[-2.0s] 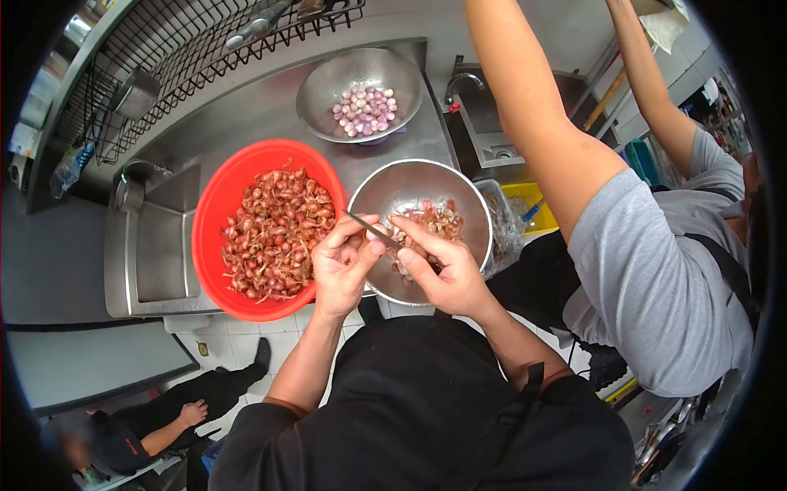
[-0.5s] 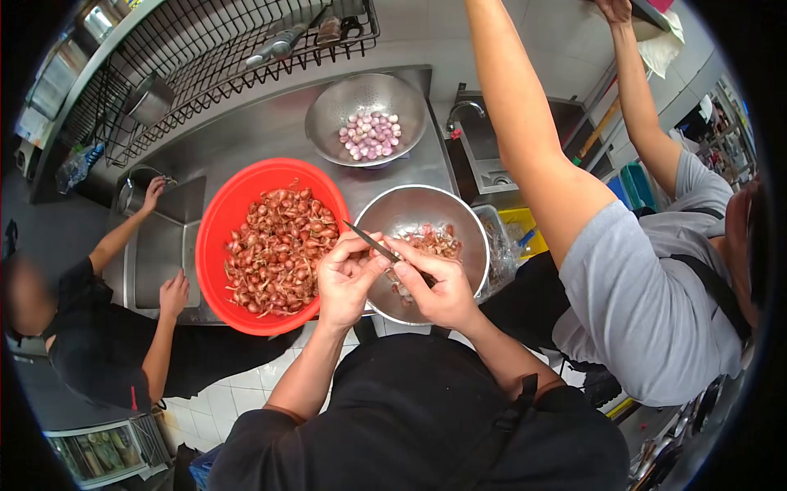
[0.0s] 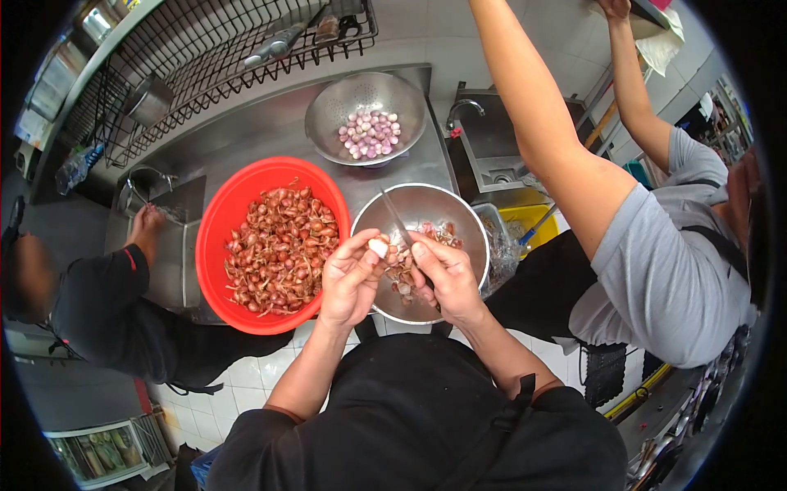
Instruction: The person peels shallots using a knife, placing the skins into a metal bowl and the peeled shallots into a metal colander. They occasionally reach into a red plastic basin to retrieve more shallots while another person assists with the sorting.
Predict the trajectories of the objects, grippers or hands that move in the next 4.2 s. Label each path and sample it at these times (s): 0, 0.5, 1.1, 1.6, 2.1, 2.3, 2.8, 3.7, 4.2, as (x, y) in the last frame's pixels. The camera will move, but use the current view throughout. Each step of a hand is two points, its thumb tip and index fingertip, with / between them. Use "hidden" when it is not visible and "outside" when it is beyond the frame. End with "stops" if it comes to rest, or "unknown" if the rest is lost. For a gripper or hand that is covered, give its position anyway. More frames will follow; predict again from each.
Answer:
small paring knife: (403, 231) (392, 250) (403, 253) (406, 249) (420, 248) (411, 248) (382, 250) (400, 250) (417, 248)
pale shallot: (378, 248) (386, 245) (385, 250) (388, 247) (372, 247) (371, 242) (374, 245) (389, 248) (397, 243)
left hand: (369, 252)/(373, 227) (384, 252)/(375, 230) (391, 251)/(376, 237) (387, 250)/(376, 236) (365, 248)/(367, 227) (367, 249)/(367, 226) (371, 253)/(369, 228) (393, 250)/(373, 221) (387, 251)/(387, 229)
right hand: (418, 247)/(401, 234) (405, 268)/(399, 237) (418, 266)/(411, 239) (414, 258)/(399, 238) (425, 251)/(425, 255) (427, 247)/(433, 252) (400, 268)/(397, 247) (411, 265)/(402, 238) (422, 255)/(410, 238)

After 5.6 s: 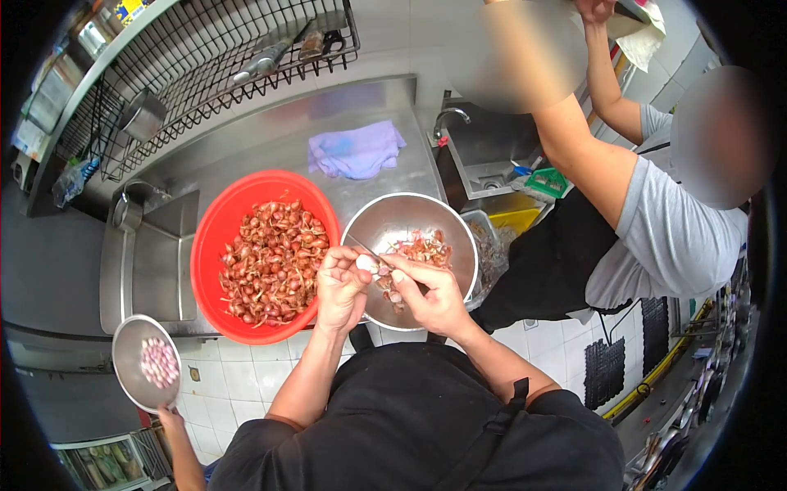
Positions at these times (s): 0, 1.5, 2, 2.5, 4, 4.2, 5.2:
small paring knife: (376, 258) (384, 260) (371, 263) (388, 264) (376, 247) (391, 238) (399, 263)
left hand: (366, 272)/(353, 255) (371, 259)/(357, 243) (365, 269)/(348, 255) (363, 268)/(354, 245) (362, 260)/(357, 240) (362, 260)/(364, 238) (379, 259)/(377, 248)
right hand: (396, 277)/(386, 254) (394, 272)/(382, 250) (386, 274)/(372, 258) (397, 268)/(386, 254) (397, 267)/(387, 248) (406, 262)/(396, 246) (409, 276)/(412, 249)

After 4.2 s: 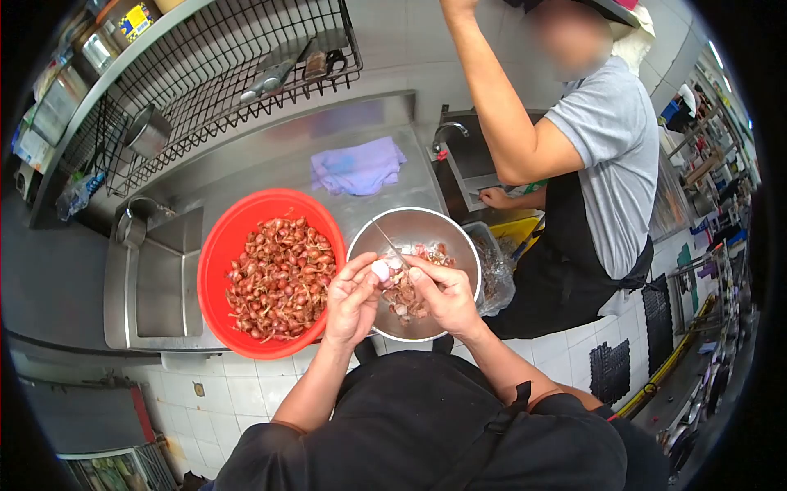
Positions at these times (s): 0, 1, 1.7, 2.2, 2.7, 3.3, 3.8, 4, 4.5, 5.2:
small paring knife: (397, 252) (405, 275) (408, 288) (431, 286) (434, 270) (413, 269) (399, 276) (402, 276) (389, 272) (387, 276)
reddish-purple shallot: hidden hidden hidden hidden hidden hidden hidden (290, 242) (381, 278) (381, 268)
left hand: (370, 274)/(371, 252) (385, 272)/(383, 262) (385, 280)/(375, 266) (385, 276)/(385, 273) (375, 236)/(375, 227) (296, 257)/(295, 253) (294, 254)/(288, 246) (298, 242)/(294, 231) (378, 274)/(372, 261) (373, 272)/(371, 258)
right hand: (412, 274)/(402, 259) (416, 287)/(418, 261) (412, 296)/(416, 266) (421, 288)/(423, 268) (435, 283)/(434, 271) (414, 286)/(411, 275) (414, 282)/(413, 261) (412, 288)/(407, 266) (402, 285)/(394, 262) (406, 294)/(400, 264)

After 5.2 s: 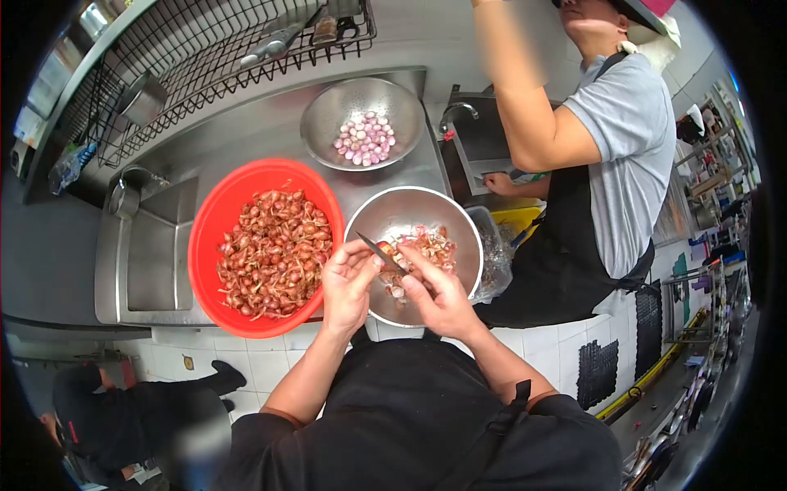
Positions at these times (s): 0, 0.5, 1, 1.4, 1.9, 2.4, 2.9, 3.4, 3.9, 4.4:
small paring knife: (389, 259) (393, 256) (398, 249) (416, 233) (388, 259) (393, 256) (408, 259) (411, 245) (413, 233) (389, 262)
reddish-purple shallot: (382, 250) (387, 262) (390, 260) (372, 255) (374, 256) (377, 246) (392, 245) (402, 258) (367, 250) (376, 254)
left hand: (374, 254)/(373, 239) (387, 266)/(376, 252) (374, 261)/(379, 240) (370, 261)/(364, 237) (370, 257)/(370, 239) (372, 244)/(376, 234) (388, 244)/(393, 231) (401, 268)/(398, 244) (355, 252)/(363, 233) (376, 264)/(370, 238)
right hand: (407, 280)/(403, 248) (406, 272)/(399, 246) (416, 261)/(395, 249) (430, 252)/(418, 241) (402, 275)/(401, 246) (406, 268)/(400, 238) (421, 274)/(418, 239) (424, 262)/(412, 246) (428, 253)/(426, 235) (401, 276)/(397, 250)

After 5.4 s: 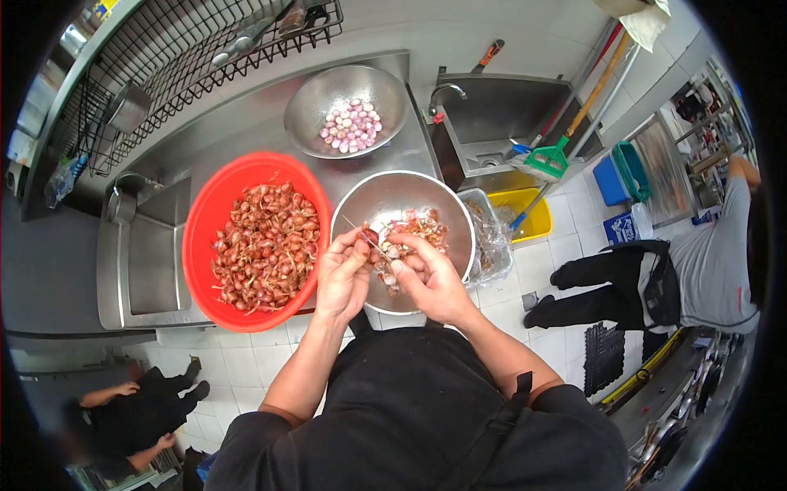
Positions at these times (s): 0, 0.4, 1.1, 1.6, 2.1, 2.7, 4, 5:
small paring knife: (374, 245) (378, 250) (375, 245) (380, 251) (375, 251) (367, 241) (376, 227) (446, 213)
reddish-purple shallot: (368, 238) (370, 241) (368, 241) (364, 249) (363, 256) (358, 259) (360, 243) (381, 239)
left hand: (361, 242)/(363, 229) (365, 245)/(366, 232) (358, 247)/(361, 226) (363, 254)/(364, 228) (367, 263)/(365, 238) (360, 268)/(357, 242) (344, 244)/(353, 220) (377, 242)/(377, 224)
right hand: (395, 265)/(391, 239) (397, 265)/(387, 235) (388, 258)/(378, 231) (394, 261)/(387, 230) (392, 266)/(380, 246) (389, 267)/(374, 246) (395, 246)/(379, 229) (458, 223)/(443, 207)

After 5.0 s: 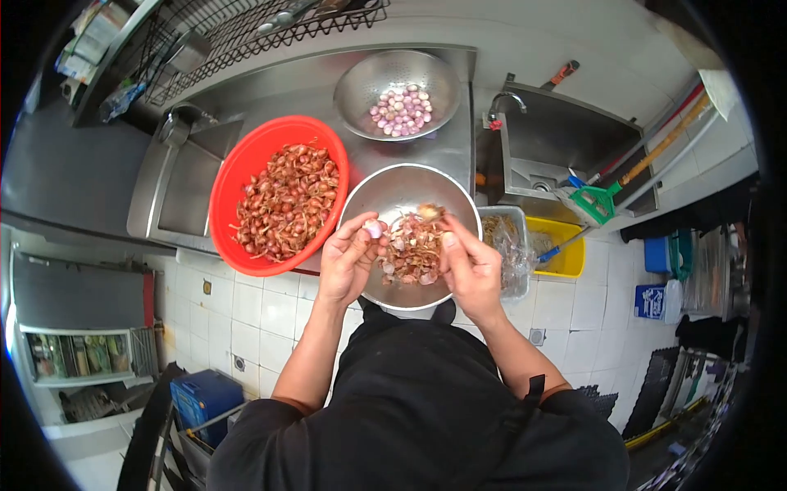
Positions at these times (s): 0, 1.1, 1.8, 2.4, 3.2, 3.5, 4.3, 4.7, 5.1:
small paring knife: (440, 222) (347, 197) (394, 214) (400, 225) (421, 245) (402, 239) (380, 223) (371, 225) (359, 228)
reddish-purple shallot: (373, 228) (324, 203) (380, 224) (376, 233) hidden hidden hidden hidden hidden
left hand: (367, 230)/(374, 212) (324, 212)/(336, 187) (382, 234)/(383, 199) (377, 233)/(379, 209) (309, 179)/(313, 174) (323, 185)/(325, 177) (367, 211)/(369, 201) (361, 214)/(366, 199) (353, 229)/(351, 209)
right hand: (446, 236)/(440, 216) (354, 218)/(354, 194) (405, 233)/(399, 208) (404, 237)/(400, 221) (410, 256)/(419, 245) (398, 253)/(408, 237) (385, 239)/(390, 217) (396, 241)/(403, 211) (374, 257)/(381, 219)

